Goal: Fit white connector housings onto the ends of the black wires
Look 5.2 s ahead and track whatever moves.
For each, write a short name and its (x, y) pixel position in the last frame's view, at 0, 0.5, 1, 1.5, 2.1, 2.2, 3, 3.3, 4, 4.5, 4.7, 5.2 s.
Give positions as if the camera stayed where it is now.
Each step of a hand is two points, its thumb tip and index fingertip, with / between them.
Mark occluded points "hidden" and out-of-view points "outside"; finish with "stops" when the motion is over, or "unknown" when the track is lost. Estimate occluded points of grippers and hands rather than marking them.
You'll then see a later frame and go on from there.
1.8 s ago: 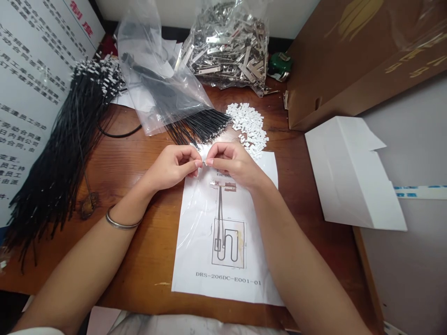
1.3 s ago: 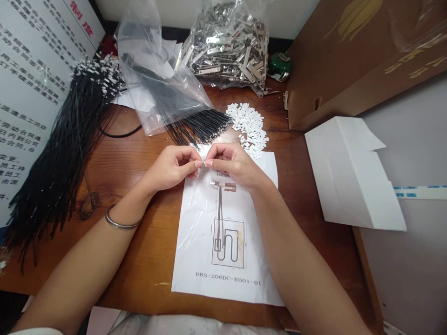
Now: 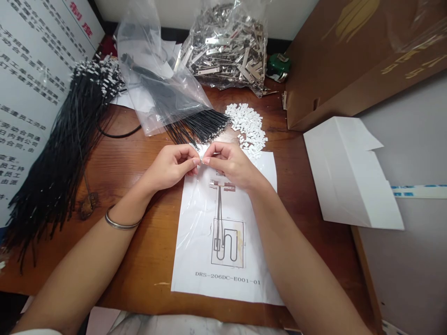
thin black wire: hidden hidden (148, 211) (151, 210) (158, 212) (163, 206) (111, 152) (76, 147) hidden hidden hidden hidden
small white connector housing: (202, 160) (203, 158) (202, 158) (203, 154) (205, 153) (211, 143) hidden hidden hidden hidden hidden hidden
small white connector housing: hidden hidden hidden hidden hidden hidden hidden hidden hidden (240, 134) (244, 129) (204, 144)
left hand: (207, 162)/(198, 167) (207, 161)/(199, 166) (205, 162)/(198, 167) (208, 155)/(198, 161) (210, 157)/(201, 161) (211, 160)/(201, 163) (117, 106)/(118, 106) (64, 110)/(59, 104) (101, 145)/(95, 161) (187, 148)/(186, 150) (185, 151)/(190, 143) (190, 156)/(196, 153)
right hand: (200, 159)/(208, 163) (200, 158)/(209, 161) (203, 158)/(209, 160) (203, 153)/(208, 158) (204, 151)/(209, 154) (209, 142)/(214, 146) (267, 113)/(248, 116) (266, 117)/(250, 119) (237, 142)/(240, 140) (242, 138)/(240, 140) (246, 128)/(244, 131) (205, 144)/(206, 145)

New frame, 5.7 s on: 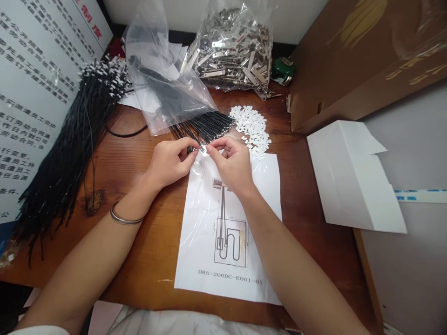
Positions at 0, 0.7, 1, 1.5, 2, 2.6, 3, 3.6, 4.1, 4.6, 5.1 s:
thin black wire: (178, 135) (177, 133) (177, 135) (177, 134) (178, 132) (182, 136) (193, 149) (198, 150) (221, 171) (227, 184) (205, 185)
small white connector housing: (207, 147) (197, 156) (199, 154) (211, 140) (212, 135) (212, 134) (214, 133) (227, 131) (258, 128) (266, 126) (252, 126)
left hand: (195, 153)/(198, 151) (193, 149)/(198, 151) (194, 150)/(199, 151) (196, 151)/(200, 152) (196, 152)/(199, 152) (199, 156)/(205, 160) (219, 173)/(222, 176) (209, 152)/(207, 137) (217, 179)/(215, 181) (232, 195)/(231, 214) (207, 146)/(191, 171)
right hand: (207, 146)/(208, 148) (199, 157)/(197, 159) (201, 156)/(193, 156) (216, 140)/(211, 140) (217, 144)/(213, 146) (216, 144)/(213, 147) (217, 142)/(214, 144) (225, 128)/(224, 133) (252, 127)/(249, 131) (259, 128)/(267, 123) (247, 126)/(254, 125)

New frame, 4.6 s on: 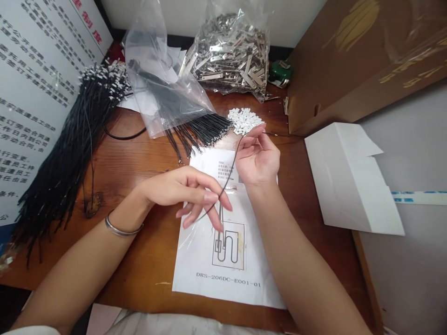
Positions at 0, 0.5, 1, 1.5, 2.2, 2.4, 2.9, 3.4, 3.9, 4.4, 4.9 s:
thin black wire: (225, 186) (204, 187) (203, 185) (183, 200) (172, 224) (170, 227) (169, 223) (168, 225) (167, 227) stops
small white connector housing: (263, 128) (250, 129) (244, 128) (218, 137) (225, 134) (219, 138) (214, 140) (213, 142) (212, 142) (211, 143) (209, 144)
left hand: (228, 198)/(228, 217) (204, 149)/(188, 174) (217, 168)/(221, 168) (220, 166)/(211, 173) (224, 171)/(211, 180) (221, 163)/(214, 174) (215, 157)/(208, 155) (212, 147)/(208, 156) (212, 151)/(203, 159) (210, 148)/(202, 155) (212, 148)/(205, 155)
right hand: (256, 130)/(264, 126) (245, 129)/(251, 128) (237, 127)/(244, 128) (215, 138)/(218, 138) (220, 134)/(225, 136) (216, 136)/(220, 139) (214, 140)/(218, 140) (211, 141)/(216, 142) (213, 142)/(216, 144) (211, 143)/(214, 145) (209, 141)/(209, 144)

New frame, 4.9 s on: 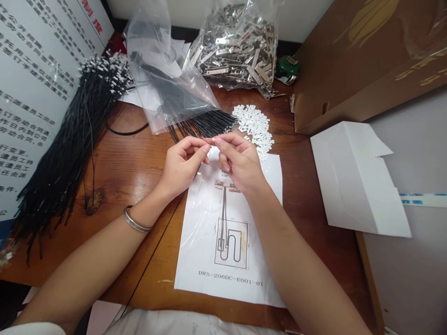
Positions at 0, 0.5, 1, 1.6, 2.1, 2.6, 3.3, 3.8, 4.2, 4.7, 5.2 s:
small white connector housing: (214, 140) (210, 144) (208, 150) (213, 144) (213, 141) (210, 143) (210, 145) stops
right hand: (215, 138)/(214, 141) (210, 144)/(210, 145) (208, 146)/(211, 146) (214, 141)/(216, 141) (212, 143)/(214, 139) (211, 142)/(210, 141) (210, 145)/(209, 143) (208, 147)/(207, 146) (207, 148)/(206, 148) (208, 150)/(206, 150) (210, 150)/(210, 150)

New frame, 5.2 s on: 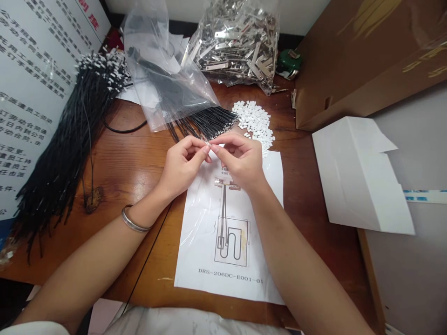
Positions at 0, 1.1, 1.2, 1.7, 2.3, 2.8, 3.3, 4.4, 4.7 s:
small white connector housing: (210, 144) (211, 150) (211, 150) (210, 151) (210, 153) (208, 147) stops
left hand: (218, 146)/(208, 153) (215, 146)/(207, 150) (215, 146)/(206, 150) (217, 149)/(206, 153) (210, 153)/(206, 156) (211, 144)/(204, 150) (216, 145)/(207, 150) stops

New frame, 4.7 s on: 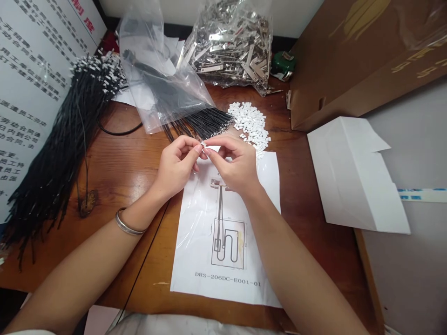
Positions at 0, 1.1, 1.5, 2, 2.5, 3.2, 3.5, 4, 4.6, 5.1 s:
thin black wire: (159, 227) (174, 150) (180, 150) (99, 127) (65, 140) hidden hidden hidden hidden hidden
small white connector housing: (203, 146) (250, 118) (258, 119) hidden hidden hidden hidden hidden hidden hidden
small white connector housing: hidden hidden hidden hidden hidden hidden (241, 136) (242, 136) (229, 129) (221, 137)
left hand: (210, 144)/(201, 151) (191, 132)/(195, 129) (203, 149)/(210, 141) (105, 104)/(117, 100) (25, 118)/(55, 98) (21, 112)/(50, 95) (25, 105)/(62, 98) (46, 98)/(71, 106) (168, 152)/(180, 152) (175, 152)/(182, 153)
right hand: (205, 148)/(200, 148) (249, 123)/(245, 117) (260, 123)/(251, 115) (260, 123)/(256, 115) (263, 124)/(259, 114) (247, 136)/(242, 132) (241, 142)/(241, 138) (246, 141)/(240, 139) (231, 133)/(230, 129) (223, 141)/(220, 135)

